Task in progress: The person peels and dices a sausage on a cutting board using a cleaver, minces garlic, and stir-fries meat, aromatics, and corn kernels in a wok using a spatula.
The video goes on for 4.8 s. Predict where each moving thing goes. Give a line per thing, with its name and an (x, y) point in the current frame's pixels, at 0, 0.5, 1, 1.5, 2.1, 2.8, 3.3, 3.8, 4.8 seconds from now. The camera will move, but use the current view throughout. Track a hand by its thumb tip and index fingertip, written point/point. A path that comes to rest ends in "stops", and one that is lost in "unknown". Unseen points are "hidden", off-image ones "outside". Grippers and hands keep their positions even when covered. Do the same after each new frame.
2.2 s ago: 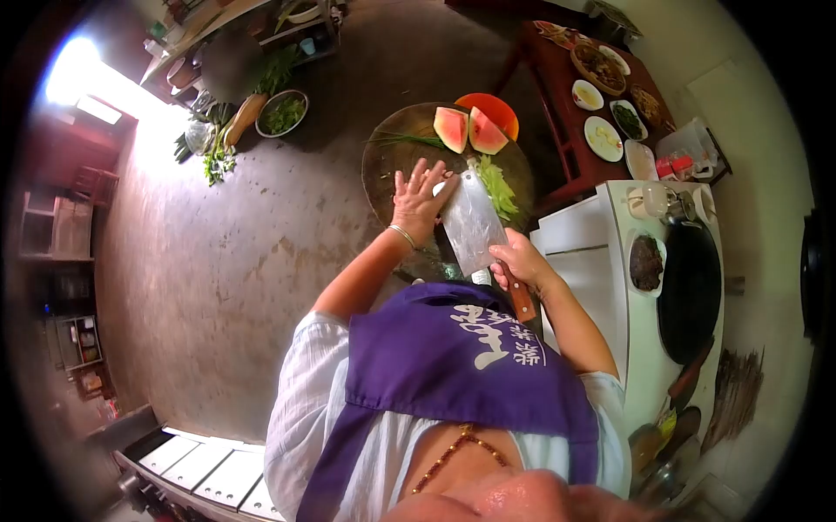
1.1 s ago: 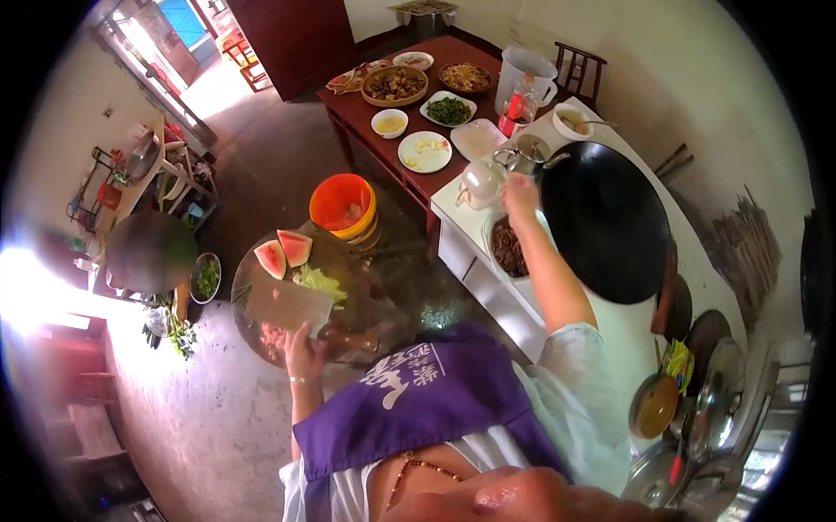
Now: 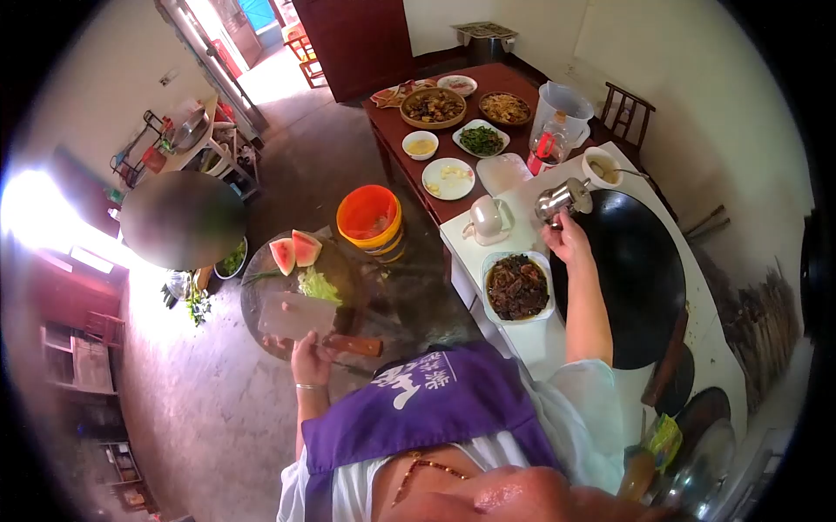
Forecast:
cleaver with wooden handle: (303, 318) (307, 314) (316, 307) (308, 309) (315, 299) (323, 291) (332, 288) (329, 293) (244, 290)
steel oil pot with spout: (564, 200) (642, 288) (645, 303) (675, 328) (662, 305) (662, 355) (640, 386) (628, 395) (628, 395)
white square dish of dark braised food: (517, 287) (517, 287) (517, 287) (517, 287) (517, 287) (517, 287) (517, 287) (517, 287) (489, 321)
left hand: (311, 335)/(309, 321) (314, 330)/(316, 323) (319, 321)/(327, 312) (312, 322)/(320, 315) (317, 314)/(326, 307) (318, 306)/(329, 301) (335, 302)/(338, 294) (332, 313)/(334, 302) (249, 307)/(254, 299)
right hand: (563, 209)/(557, 219) (658, 307)/(653, 320) (663, 303)/(664, 320) (690, 322)/(688, 336) (680, 309)/(679, 326) (680, 360)/(676, 379) (646, 413)/(632, 421) (620, 428)/(614, 432) (485, 356)/(485, 352)

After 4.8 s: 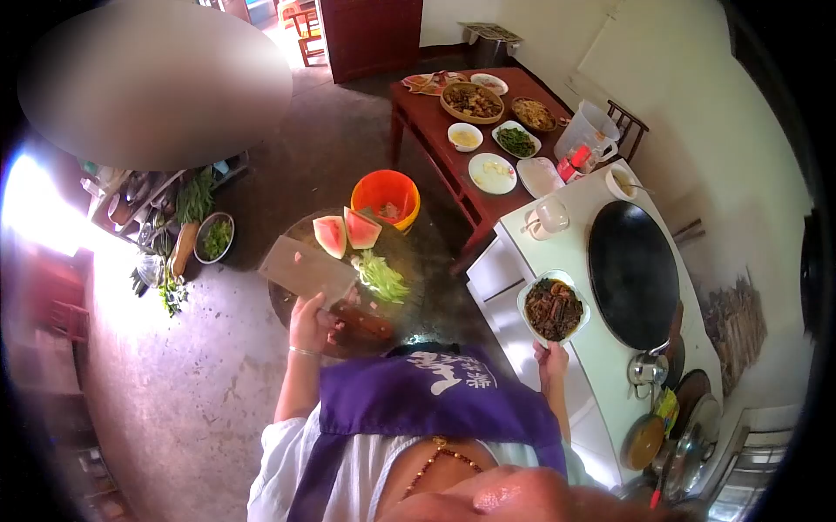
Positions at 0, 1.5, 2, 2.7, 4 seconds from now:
cleaver with wooden handle: (311, 274) (336, 164) (324, 151) (342, 137) (306, 213)
white square dish of dark braised food: (553, 308) (519, 63) (523, 68) (521, 81) (515, 89)
left hand: (320, 295)/(323, 285) (343, 173)/(342, 170) (334, 164)/(334, 162) (346, 140)/(352, 150) (338, 212)/(336, 210)
right hand: (550, 340)/(546, 337) (527, 81)/(522, 82) (525, 82)/(522, 83) (517, 91)/(516, 91) (367, 230)/(341, 206)

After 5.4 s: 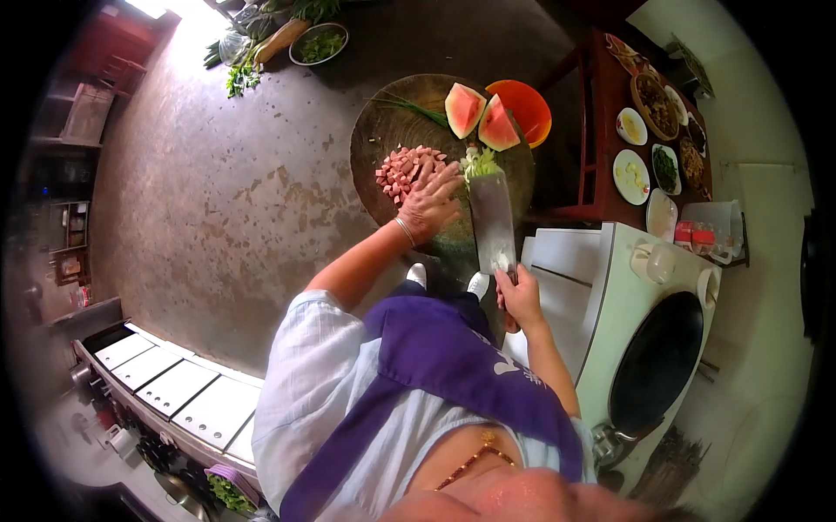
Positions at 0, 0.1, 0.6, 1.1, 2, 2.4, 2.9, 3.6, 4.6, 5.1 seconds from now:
cleaver with wooden handle: (492, 224) (487, 219) (450, 193) (467, 193) (433, 179) (443, 184) (617, 314) (646, 416) (596, 340) (559, 297)
pile of diced sausage: (405, 172) (405, 172) (430, 181) (433, 178) (432, 168) (438, 167) (595, 274) (644, 358) (639, 351) (639, 351)
left hand: (454, 218)/(461, 200) (446, 203)/(454, 183) (434, 203)/(424, 149) (439, 198)/(432, 149) (442, 179)/(428, 149) (453, 186)/(436, 151) (626, 326)/(646, 300) (650, 387)/(657, 373) (478, 172)/(472, 178) (409, 144)/(402, 141)
right hand: (497, 271)/(502, 280) (492, 263)/(498, 272) (458, 234)/(471, 233) (469, 230)/(469, 238) (425, 222)/(426, 227) (433, 230)/(434, 237) (583, 342)/(575, 347) (633, 425)/(631, 425) (571, 373)/(570, 374) (540, 342)/(540, 344)

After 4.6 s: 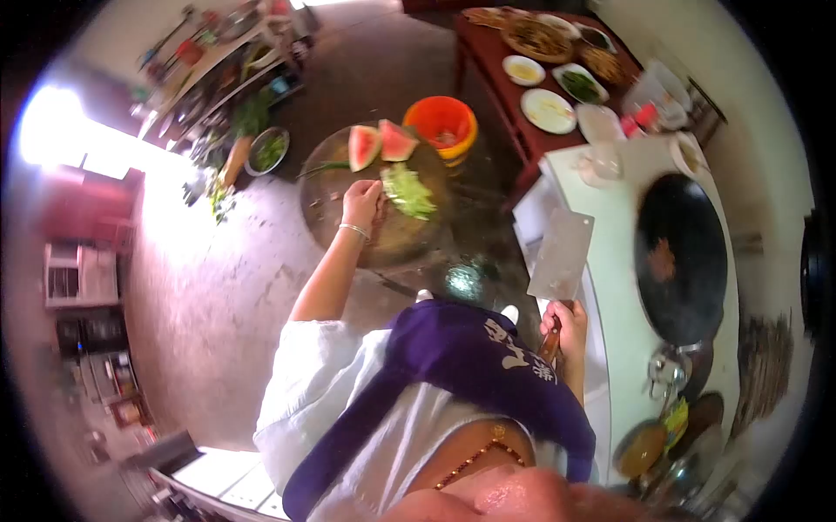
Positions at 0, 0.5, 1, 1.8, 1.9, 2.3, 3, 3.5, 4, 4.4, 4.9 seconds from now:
cleaver with wooden handle: (562, 258) (490, 237) (522, 252) (556, 271) (554, 272) (563, 282) (573, 380) (593, 390) (588, 389) (601, 415) (621, 402)
left hand: (380, 182)/(381, 189) (338, 193)/(333, 193) (344, 220)/(343, 220) (330, 199)/(330, 198) (335, 207)/(335, 206) (368, 207)/(363, 209) (644, 254)/(638, 246) (631, 278)/(628, 271) (619, 262)/(617, 262) (663, 315)/(654, 313) (600, 410)/(584, 422)
right hand: (556, 302)/(557, 304) (495, 285)/(499, 287) (527, 297)/(529, 299) (557, 316)/(557, 320) (556, 316)/(556, 320) (557, 326)/(560, 327) (560, 416)/(561, 414) (583, 424)/(580, 420) (573, 429)/(576, 421) (570, 442)/(578, 436) (570, 430)/(590, 427)

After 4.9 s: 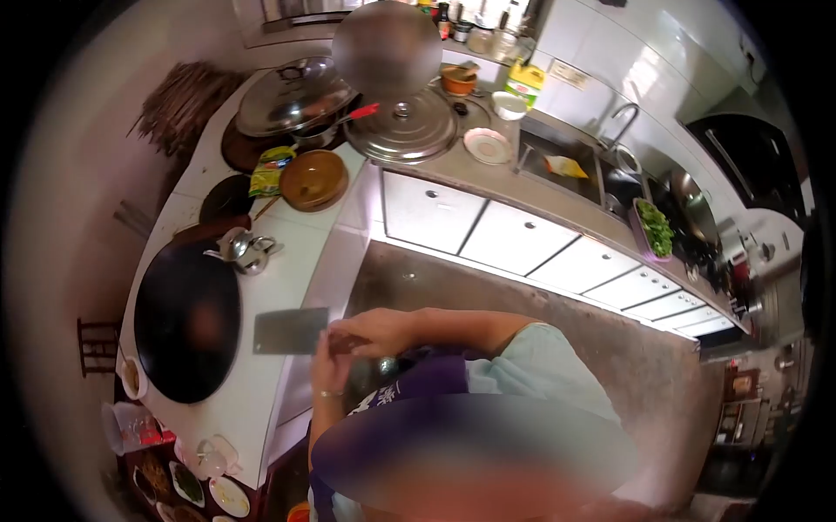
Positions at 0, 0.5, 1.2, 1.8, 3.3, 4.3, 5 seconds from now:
cleaver with wooden handle: (295, 331) (301, 405) (382, 330) (308, 439) outside outside outside
long metal spatula: (525, 158) (525, 158) (562, 151) (553, 164) (200, 290) (178, 295) (196, 299)
left hand: (320, 330)/(341, 325) (324, 396)/(333, 395) (399, 325)/(407, 327) (342, 424)/(346, 421) outside outside outside
right hand: (357, 351)/(337, 331) (502, 193)/(495, 195) (563, 164)/(562, 166) (544, 194)/(543, 197) (157, 270)/(173, 269) (157, 295)/(164, 291) (173, 296)/(179, 292)

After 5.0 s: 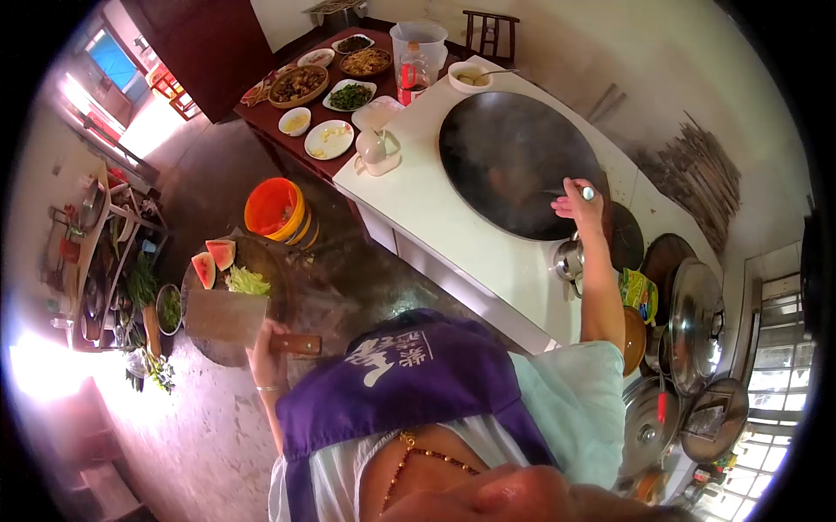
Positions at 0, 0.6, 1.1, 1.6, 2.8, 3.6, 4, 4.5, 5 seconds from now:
cleaver with wooden handle: (232, 318) (232, 318) (226, 307) (292, 260) (306, 340) (190, 328) (165, 312) (160, 270) (162, 288)
long metal spatula: (549, 192) (519, 208) (511, 217) (507, 222) (507, 222) (507, 222) hidden hidden hidden
left hand: (265, 325)/(270, 322) (266, 326)/(271, 326) (256, 324)/(266, 323) (313, 287)/(317, 294) (344, 363)/(348, 361) (217, 332)/(224, 334) (191, 302)/(195, 303) (189, 260)/(194, 261) (188, 286)/(194, 282)
right hand: (566, 179)/(566, 184) (522, 251)/(517, 247) (507, 276)/(504, 268) (474, 456)/(475, 456) (504, 431)/(505, 431) (384, 324)/(385, 318) (267, 196)/(264, 191) (256, 98)/(253, 88) (247, 104)/(247, 90)

